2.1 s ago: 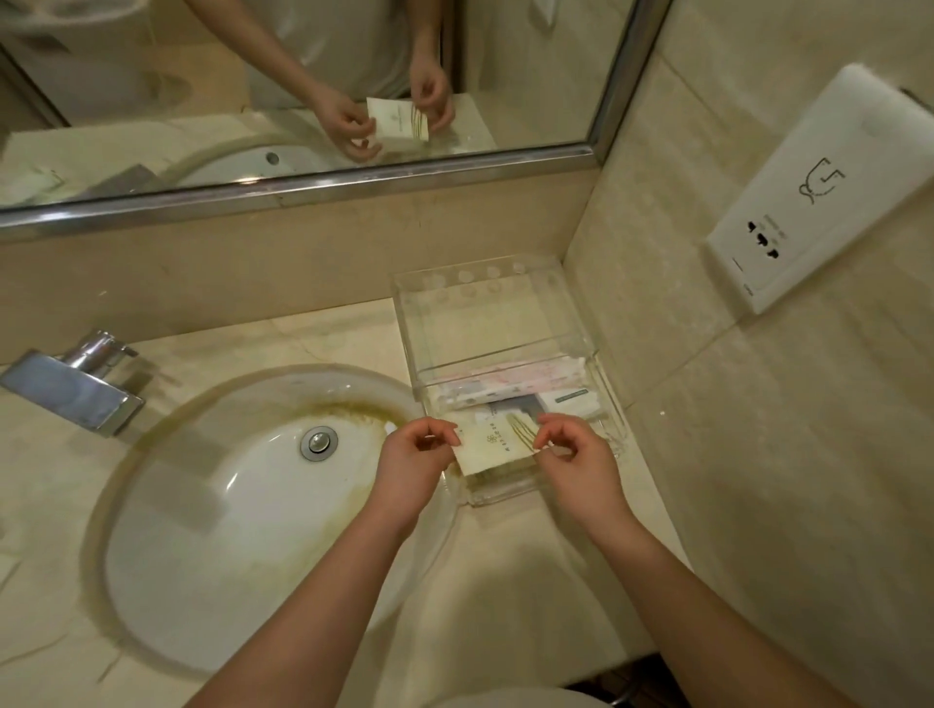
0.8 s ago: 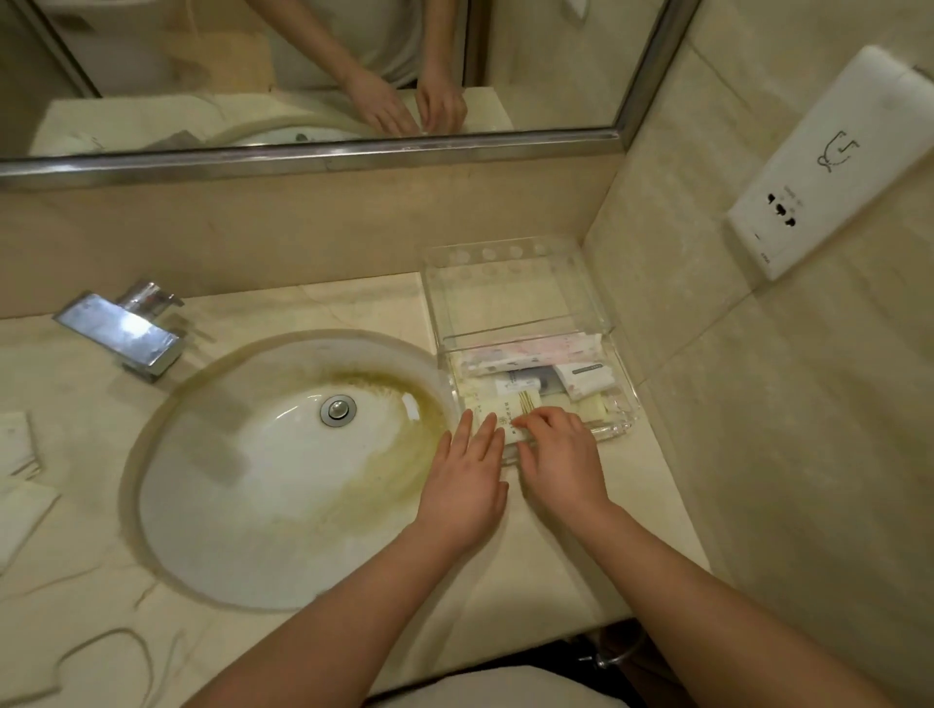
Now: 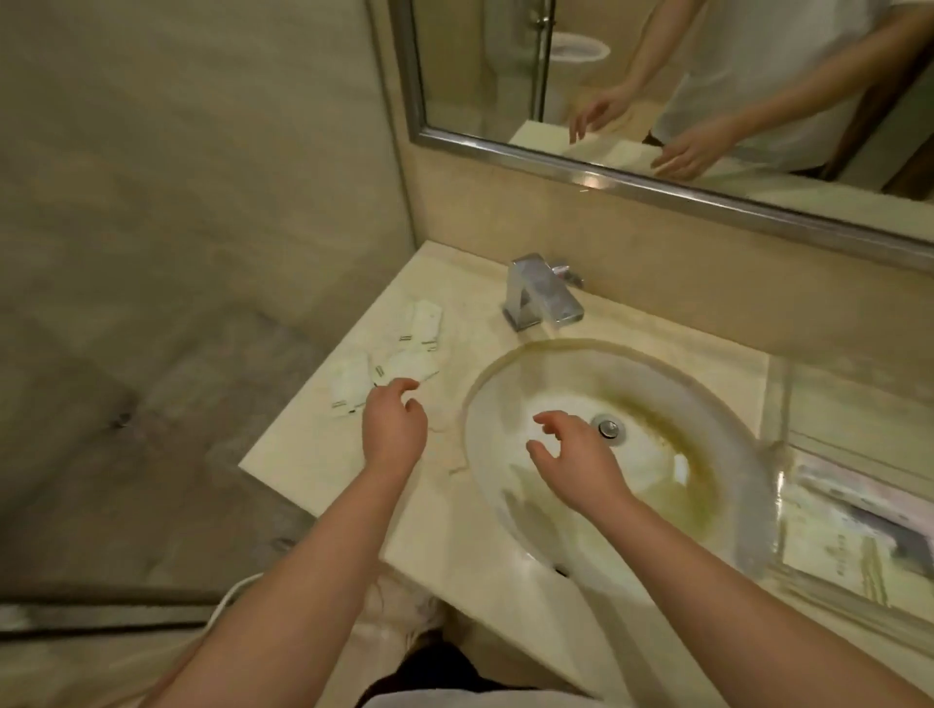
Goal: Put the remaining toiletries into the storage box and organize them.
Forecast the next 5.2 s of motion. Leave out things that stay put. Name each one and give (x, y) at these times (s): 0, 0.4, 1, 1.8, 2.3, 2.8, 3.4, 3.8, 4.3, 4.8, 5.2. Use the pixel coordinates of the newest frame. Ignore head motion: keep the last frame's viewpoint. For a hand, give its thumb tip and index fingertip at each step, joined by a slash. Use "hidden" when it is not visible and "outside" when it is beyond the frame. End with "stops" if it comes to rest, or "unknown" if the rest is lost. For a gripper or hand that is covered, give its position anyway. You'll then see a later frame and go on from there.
cream toiletry packet with gold stripes: (350, 382) (346, 372) (355, 342) (687, 504) (804, 509) (861, 511) (851, 496) (834, 488) (821, 484) (841, 484) (833, 487)
cream toiletry packet with gold stripes: (407, 365) (407, 373) (441, 383) (808, 596) outside (933, 593) (920, 600) (923, 606) (931, 599) outside (924, 602)
left hand: (409, 404)/(413, 386) (358, 386)/(321, 363) (350, 366)/(360, 341) (666, 507)/(666, 468) (792, 483)/(811, 476) (854, 478)/(860, 478) (845, 473)/(851, 455) (874, 559)/(876, 503) (873, 564)/(873, 505) (894, 578)/(899, 512) (767, 484)/(759, 431)
right hand: (532, 441)/(535, 418) (401, 374)/(429, 357) (445, 396)/(426, 376) (834, 634)/(861, 601) outside outside outside (888, 611)/outside (891, 589)/outside (902, 589)/outside (804, 531)/(833, 500)

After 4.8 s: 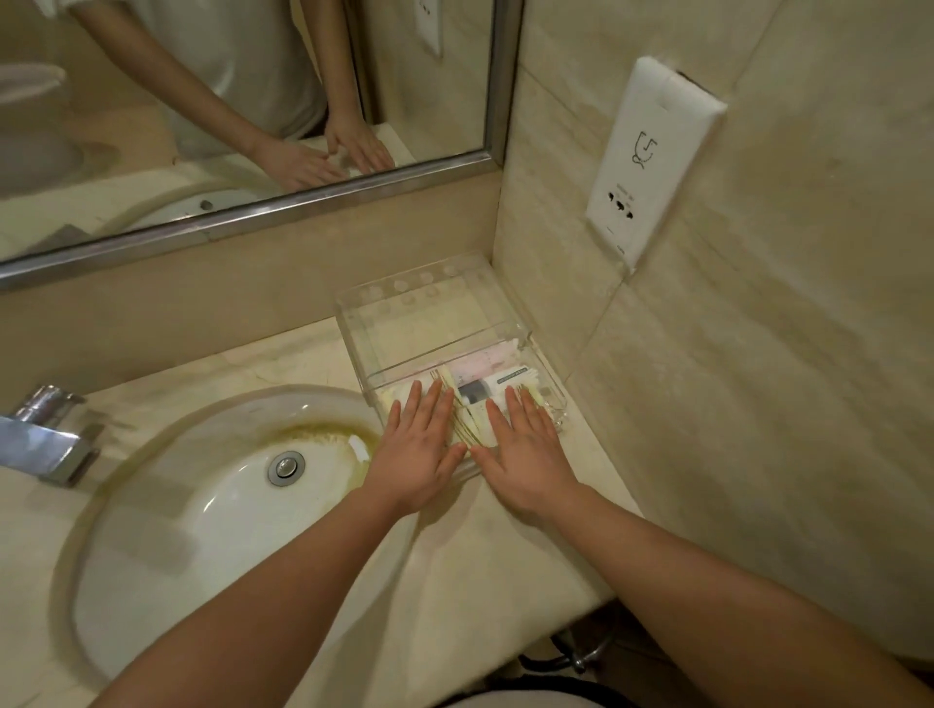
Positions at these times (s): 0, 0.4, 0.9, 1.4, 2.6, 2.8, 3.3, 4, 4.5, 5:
cream toiletry packet with gold stripes: outside outside outside outside (484, 379) (484, 369) (483, 372) (489, 369) (489, 369) (478, 365)
left hand: (464, 440)/(448, 387) (353, 454)/(326, 412) outside outside (450, 410)/(461, 409) (462, 401)/(472, 406) (424, 396)/(423, 417) (396, 457)/(417, 467) (384, 439)/(407, 447) (387, 443)/(408, 457)
right hand: (474, 441)/(492, 395) (391, 469)/(406, 418) (148, 585)/(170, 525) (142, 565)/(165, 520) (515, 369)/(516, 365) (515, 355)/(519, 349) (472, 409)/(471, 371) (537, 415)/(563, 392) (528, 394)/(545, 364) (487, 378)/(485, 362)

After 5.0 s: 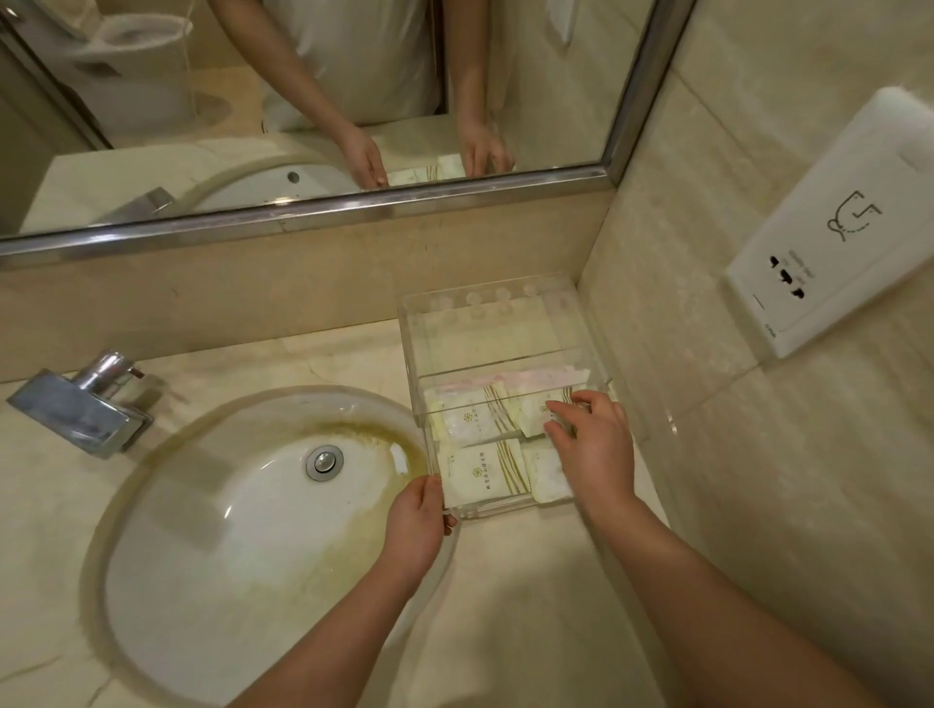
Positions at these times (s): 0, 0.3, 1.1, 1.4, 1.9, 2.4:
cream toiletry packet with gold stripes: (550, 472) (550, 472) (562, 445) (554, 397) stops
cream toiletry packet with gold stripes: (544, 407) (543, 403) (545, 381) stops
clear plastic storage box drawer: (521, 442) (520, 441) (521, 427) (514, 411) (505, 386) (503, 384)
left hand: (430, 477)/(450, 497) (430, 478)/(448, 498) (429, 461)/(440, 490) (420, 442)/(435, 466) (472, 455)/(423, 404) (469, 449)/(423, 404)
right hand: (552, 424)/(552, 404) (548, 416)/(544, 396) (540, 460)/(547, 411) (560, 454)/(616, 410) (552, 430)/(610, 370) (561, 385)/(612, 358)

